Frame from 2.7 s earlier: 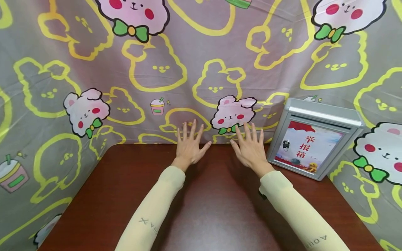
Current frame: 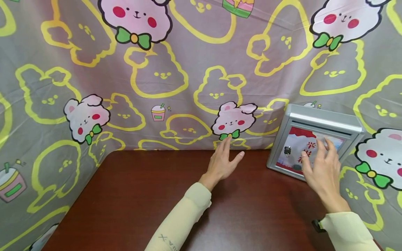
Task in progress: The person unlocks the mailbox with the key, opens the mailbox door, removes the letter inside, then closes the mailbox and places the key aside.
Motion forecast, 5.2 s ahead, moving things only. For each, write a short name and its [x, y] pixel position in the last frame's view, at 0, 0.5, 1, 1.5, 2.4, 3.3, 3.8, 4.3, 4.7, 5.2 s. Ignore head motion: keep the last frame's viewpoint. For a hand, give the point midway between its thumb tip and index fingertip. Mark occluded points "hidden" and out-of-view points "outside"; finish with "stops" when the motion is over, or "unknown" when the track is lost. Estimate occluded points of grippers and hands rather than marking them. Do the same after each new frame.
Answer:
silver mailbox with printed door: [314, 145] [314, 145] [314, 145] [314, 145] [314, 144] [314, 145] [314, 146] [314, 144] [317, 139] [313, 132]
black-headed keys: [288, 151] [288, 151] [288, 151] [288, 151] [288, 151] [288, 151] [286, 151] [284, 151] [284, 147] [278, 141]
left hand: [238, 143] [246, 146] [253, 146] [261, 145] [280, 134] [284, 129] [283, 130] [280, 128] [282, 123] [274, 116]
right hand: [312, 146] [324, 149] [334, 150] [344, 150] [347, 148] [345, 149] [342, 151] [340, 151] [342, 148] [338, 140]

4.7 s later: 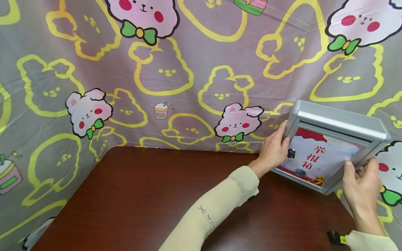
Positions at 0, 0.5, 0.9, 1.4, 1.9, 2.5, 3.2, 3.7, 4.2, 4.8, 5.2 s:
silver mailbox with printed door: [327, 147] [322, 140] [302, 133] [274, 130] [255, 131] [232, 137] [222, 147] stops
black-headed keys: [291, 153] [285, 148] [269, 143] [245, 142] [230, 146] [211, 151] [203, 161] stops
left hand: [289, 129] [282, 121] [264, 116] [238, 115] [220, 120] [200, 128] [192, 139] [191, 140] [192, 141] [191, 138] [192, 130]
right hand: [353, 159] [349, 150] [331, 143] [301, 137] [282, 136] [258, 137] [247, 147] [246, 148] [246, 146] [246, 147] [249, 150]

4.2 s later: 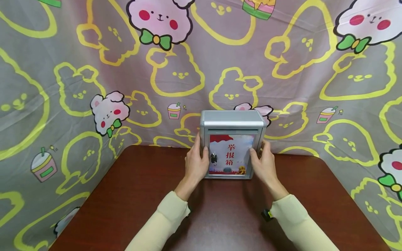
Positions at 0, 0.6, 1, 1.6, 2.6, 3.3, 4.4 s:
left hand: [203, 138] [202, 136] [203, 129] [211, 111] [217, 110] [212, 111] [210, 112]
right hand: [255, 144] [256, 144] [258, 147] [258, 151] [227, 162] [217, 164] [215, 160]

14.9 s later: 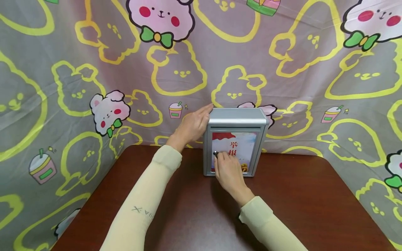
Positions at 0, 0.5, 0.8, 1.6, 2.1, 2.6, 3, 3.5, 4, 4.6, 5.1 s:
black-headed keys: [215, 153] [215, 154] [216, 154] [216, 154] [216, 155] [216, 157] [216, 157] [216, 157] [218, 160] [219, 162] [222, 166]
right hand: [217, 160] [217, 161] [217, 161] [218, 161] [218, 162] [218, 164] [217, 164] [218, 165] [219, 168] [222, 171] [224, 174]

